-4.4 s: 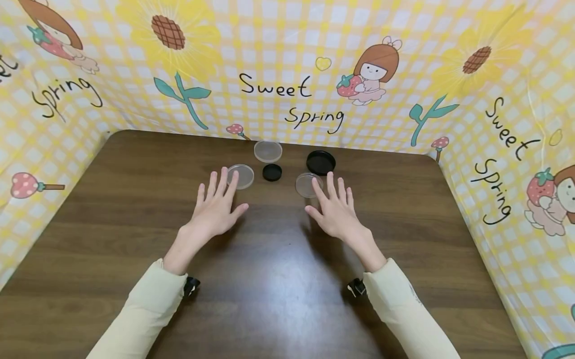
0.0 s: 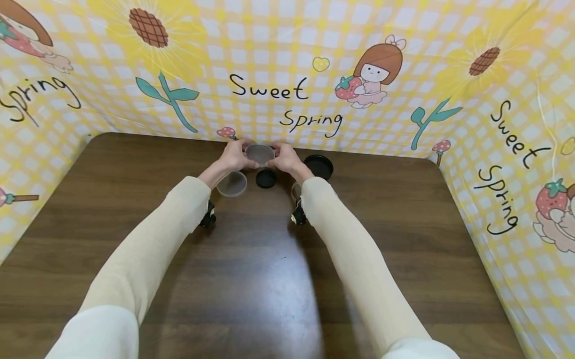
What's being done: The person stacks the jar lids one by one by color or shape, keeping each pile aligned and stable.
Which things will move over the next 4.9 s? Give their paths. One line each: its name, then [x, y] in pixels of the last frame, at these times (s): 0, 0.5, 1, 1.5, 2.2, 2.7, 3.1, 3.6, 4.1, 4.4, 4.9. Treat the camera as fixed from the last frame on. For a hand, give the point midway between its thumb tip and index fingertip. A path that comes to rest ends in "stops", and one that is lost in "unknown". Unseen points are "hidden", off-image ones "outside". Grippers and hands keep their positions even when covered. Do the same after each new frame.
large clear plastic lid: [261, 154] [262, 153] [265, 156] [270, 166] [273, 181] [276, 199] [275, 213] [282, 223] [287, 228] stops
left hand: [247, 155] [246, 153] [249, 156] [252, 165] [255, 182] [257, 199] [257, 213] [262, 222] [267, 227] stops
right hand: [259, 154] [261, 154] [264, 156] [269, 166] [273, 180] [276, 198] [276, 212] [282, 222] [286, 226] stops

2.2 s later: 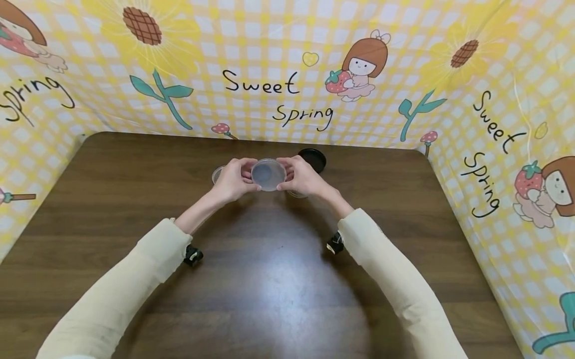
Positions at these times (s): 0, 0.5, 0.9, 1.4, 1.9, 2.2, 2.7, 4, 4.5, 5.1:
large clear plastic lid: [268, 175] [271, 191] [270, 205] [277, 215] [282, 220] stops
left hand: [250, 176] [253, 193] [252, 206] [258, 214] [263, 219] [264, 221] [264, 220] [265, 215] [266, 195] [282, 182]
right hand: [268, 174] [271, 191] [271, 204] [277, 214] [281, 218] [282, 219] [283, 219] [284, 219] [289, 210] [304, 186]

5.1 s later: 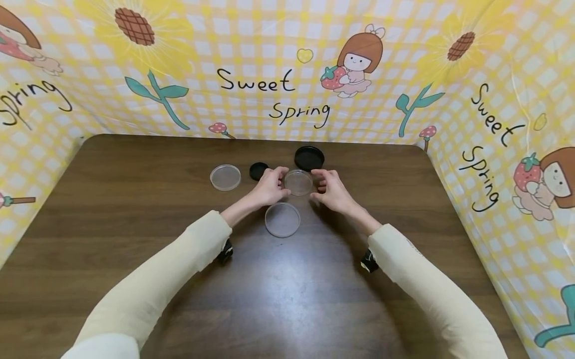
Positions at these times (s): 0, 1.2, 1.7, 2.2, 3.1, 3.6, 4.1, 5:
transparent plastic lid: [298, 182] [298, 182] [293, 183] [284, 198] [283, 218] stops
left hand: [279, 180] [283, 181] [278, 183] [268, 197] [267, 215] stops
right hand: [302, 184] [294, 182] [290, 182] [282, 197] [281, 215] stops

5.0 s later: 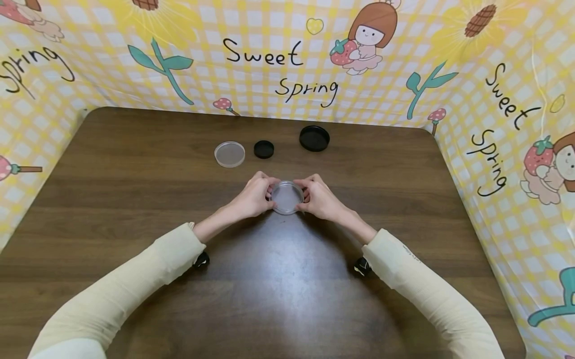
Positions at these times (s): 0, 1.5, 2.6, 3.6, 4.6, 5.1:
frosted plastic lid: [230, 154] [230, 154] [229, 153] [227, 155] [242, 166] [257, 177]
left hand: [269, 193] [237, 173] [211, 155] [212, 159] [224, 167] [240, 177]
right hand: [285, 195] [281, 175] [225, 155] [225, 157] [239, 166] [256, 175]

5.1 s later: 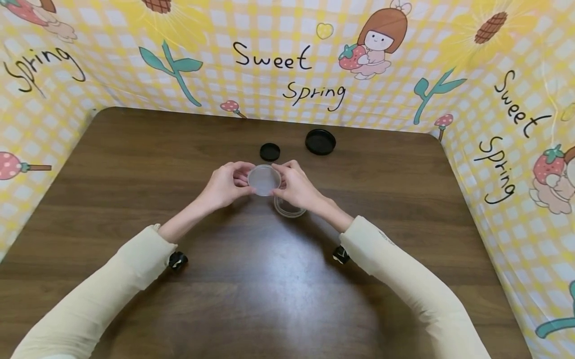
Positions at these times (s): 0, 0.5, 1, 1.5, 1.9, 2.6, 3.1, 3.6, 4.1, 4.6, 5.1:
frosted plastic lid: [264, 179] [281, 193] [291, 196] stops
left hand: [247, 179] [263, 192] [273, 195] [274, 196] [274, 196] [275, 195] [272, 187] [281, 163] [300, 145] [306, 138] [302, 141]
right hand: [262, 177] [279, 190] [288, 194] [289, 196] [289, 195] [291, 195] [293, 192] [308, 170] [320, 145] [318, 142] [314, 143]

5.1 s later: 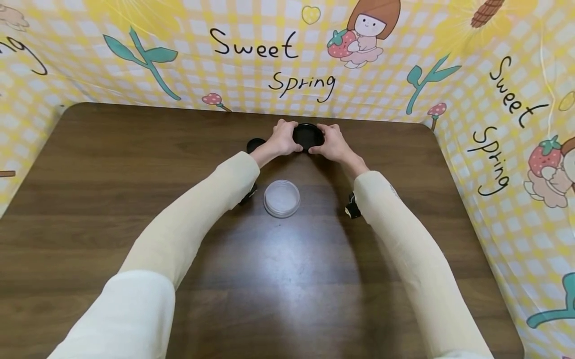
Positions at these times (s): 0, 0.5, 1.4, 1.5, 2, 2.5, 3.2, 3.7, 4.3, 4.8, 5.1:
large black lid: [307, 138] [297, 142] [283, 159] stops
left hand: [291, 135] [280, 141] [267, 157] [266, 158] [264, 161] [263, 162] [263, 158] [262, 158] [241, 148] stops
right hand: [304, 137] [296, 143] [283, 159] [282, 160] [282, 162] [281, 163] [280, 158] [280, 159] [278, 147] [255, 133] [249, 139]

